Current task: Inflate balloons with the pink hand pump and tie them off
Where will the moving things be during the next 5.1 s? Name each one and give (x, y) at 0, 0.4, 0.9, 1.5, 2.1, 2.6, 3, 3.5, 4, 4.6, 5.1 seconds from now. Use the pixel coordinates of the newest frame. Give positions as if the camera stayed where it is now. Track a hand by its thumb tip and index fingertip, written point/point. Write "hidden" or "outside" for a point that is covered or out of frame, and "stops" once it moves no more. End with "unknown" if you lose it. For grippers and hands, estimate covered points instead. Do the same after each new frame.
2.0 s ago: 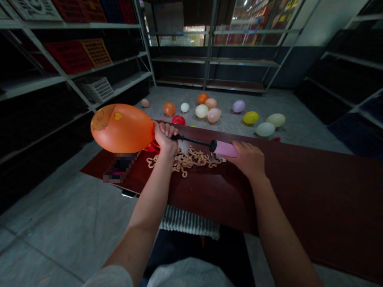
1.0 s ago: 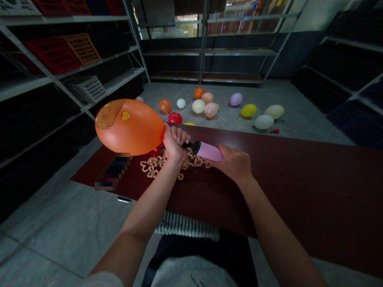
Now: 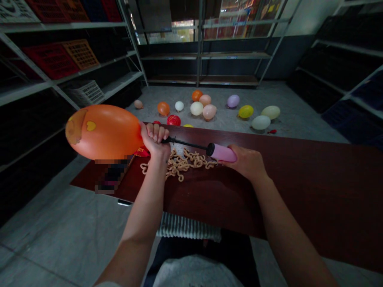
orange balloon with cartoon print: (104, 132) (125, 126) (118, 129) (86, 130) (124, 121) (107, 129) (98, 139) (112, 120) (119, 127) (101, 136) (118, 128)
pink hand pump: (217, 151) (210, 153) (208, 151) (219, 149) (208, 155) (209, 149) (221, 147) (209, 153) (207, 151) (222, 149) (210, 153)
left hand: (140, 119)/(151, 137) (163, 122)/(173, 141) (159, 123)/(168, 139) (137, 120)/(151, 137) (167, 122)/(176, 141) (154, 122)/(164, 138) (142, 123)/(151, 137) (158, 120)/(167, 140) (162, 123)/(170, 140) (146, 122)/(154, 138) (160, 123)/(170, 141)
right hand: (218, 161)/(228, 151) (208, 163)/(218, 153) (208, 158)/(218, 148) (220, 156)/(230, 146) (206, 163)/(217, 155) (211, 157)/(221, 145) (225, 153)/(236, 142) (209, 162)/(219, 152) (206, 160)/(216, 150) (226, 156)/(237, 145) (209, 161)/(218, 152)

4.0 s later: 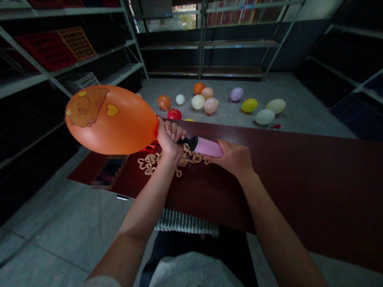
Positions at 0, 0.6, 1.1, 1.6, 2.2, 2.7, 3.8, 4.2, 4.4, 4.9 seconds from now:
orange balloon with cartoon print: (111, 120) (93, 130) (109, 121) (108, 127) (92, 133) (109, 128) (76, 140) (79, 128) (102, 119) (111, 125)
pink hand pump: (206, 147) (222, 144) (209, 148) (206, 145) (218, 146) (212, 149) (226, 141) (219, 144) (212, 149) (207, 146)
left hand: (159, 117)/(167, 135) (141, 115)/(151, 132) (156, 116)/(167, 136) (152, 117)/(163, 134) (140, 117)/(151, 133) (154, 118)/(165, 136) (126, 112)/(146, 133) (136, 114)/(157, 135) (158, 116)/(172, 137) (157, 116)/(169, 135)
right hand: (205, 156)/(216, 145) (227, 152)/(238, 140) (208, 157)/(218, 147) (206, 154)/(217, 142) (220, 153)/(233, 144) (211, 157)/(222, 149) (232, 146)/(239, 135) (223, 151)/(230, 143) (214, 156)/(221, 147) (211, 154)/(219, 144)

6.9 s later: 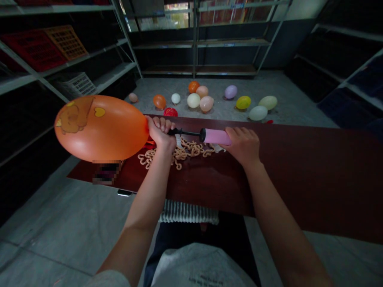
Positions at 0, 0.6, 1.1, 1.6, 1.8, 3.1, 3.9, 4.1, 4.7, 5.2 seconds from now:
orange balloon with cartoon print: (102, 128) (84, 125) (107, 107) (101, 126) (93, 127) (100, 116) (68, 126) (74, 126) (99, 115) (95, 128)
pink hand pump: (212, 136) (220, 137) (204, 143) (204, 138) (210, 136) (205, 139) (220, 136) (217, 137) (205, 140) (215, 135)
left hand: (145, 114)/(158, 127) (135, 110)/(148, 128) (160, 110)/(171, 131) (148, 113)/(162, 129) (141, 110)/(155, 128) (158, 113)/(170, 130) (134, 110)/(148, 128) (135, 111)/(147, 129) (155, 112)/(168, 132) (145, 114)/(154, 128)
right hand: (217, 142)/(226, 131) (222, 144)/(232, 138) (205, 152)/(213, 143) (210, 143)/(217, 134) (218, 142)/(225, 131) (207, 149)/(215, 139) (226, 141)/(234, 133) (221, 145)/(230, 138) (206, 148)/(215, 139) (224, 140)/(230, 128)

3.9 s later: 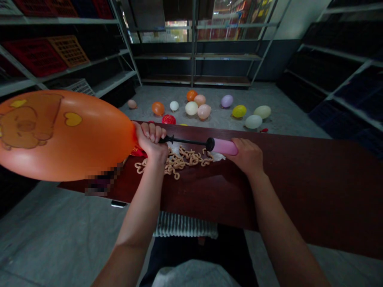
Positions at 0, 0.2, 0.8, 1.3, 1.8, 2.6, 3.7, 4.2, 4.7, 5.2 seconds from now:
orange balloon with cartoon print: (65, 136) (71, 136) (99, 125) (93, 137) (86, 130) (111, 127) outside outside (146, 59) (97, 101)
pink hand pump: (218, 146) (215, 147) (204, 149) (213, 145) (220, 142) (205, 150) (211, 141) (227, 135) (214, 140) (210, 144)
left hand: (133, 120)/(147, 137) (134, 120)/(146, 138) (155, 122)/(167, 142) (144, 123)/(153, 137) (135, 121)/(146, 138) (163, 122)/(170, 142) (142, 43)/(153, 71) (226, 66)/(225, 89) (192, 96)/(195, 111) (156, 105)/(162, 117)
right hand: (224, 150)/(232, 143) (219, 155)/(228, 147) (205, 158)/(213, 148) (222, 149)/(227, 138) (227, 147)/(232, 137) (209, 156)/(214, 148) (209, 151)/(217, 145) (218, 144)/(222, 145) (212, 149)/(219, 144) (214, 152)/(221, 145)

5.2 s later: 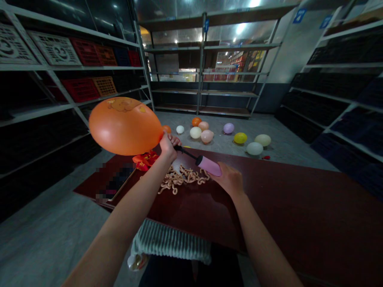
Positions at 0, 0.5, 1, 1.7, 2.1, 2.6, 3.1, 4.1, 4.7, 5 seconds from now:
orange balloon with cartoon print: (126, 126) (101, 97) (153, 130) (135, 145) (120, 144) (123, 139) (136, 138) (117, 145) (135, 134) (134, 141)
left hand: (166, 130)/(169, 140) (155, 111)/(161, 128) (183, 132)/(189, 147) (170, 140)/(178, 152) (160, 138)/(168, 149) (161, 136)/(169, 149) (171, 138)/(180, 152) (156, 137)/(164, 149) (175, 139)/(182, 154) (170, 140)/(178, 152)
right hand: (210, 172)/(217, 166) (211, 172)/(218, 166) (210, 172)/(218, 168) (211, 173)/(218, 167) (222, 172)/(226, 166) (213, 173)/(219, 167) (207, 175)/(214, 168) (223, 171)/(227, 164) (208, 176)/(215, 170) (208, 172)/(216, 166)

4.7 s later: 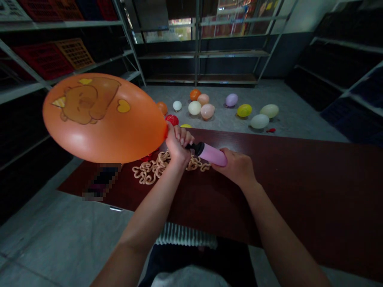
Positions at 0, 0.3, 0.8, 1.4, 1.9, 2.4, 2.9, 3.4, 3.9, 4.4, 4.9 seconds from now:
orange balloon with cartoon print: (105, 118) (108, 128) (94, 134) (101, 129) (117, 123) (88, 125) (54, 130) (101, 113) (90, 122) (80, 137) (77, 133)
pink hand pump: (210, 153) (208, 151) (218, 148) (216, 151) (210, 153) (212, 150) (217, 150) (209, 154) (208, 150) (220, 149) (215, 152)
left hand: (166, 121)/(178, 139) (160, 121)/(173, 138) (147, 120)/(160, 135) (152, 119)/(161, 135) (166, 119)/(177, 138) (152, 118)/(164, 134) (130, 116)/(149, 134) (160, 117)/(170, 137) (157, 118)/(170, 137) (143, 121)/(154, 135) (140, 118)/(153, 136)
right hand: (211, 162)/(220, 154) (211, 157)/(221, 150) (227, 154)/(235, 145) (221, 159)/(231, 149) (211, 161)/(220, 152) (217, 157)/(227, 146) (225, 155)/(234, 145) (209, 164)/(218, 153) (211, 158)/(220, 148) (229, 152)/(237, 143) (220, 160)/(228, 152)

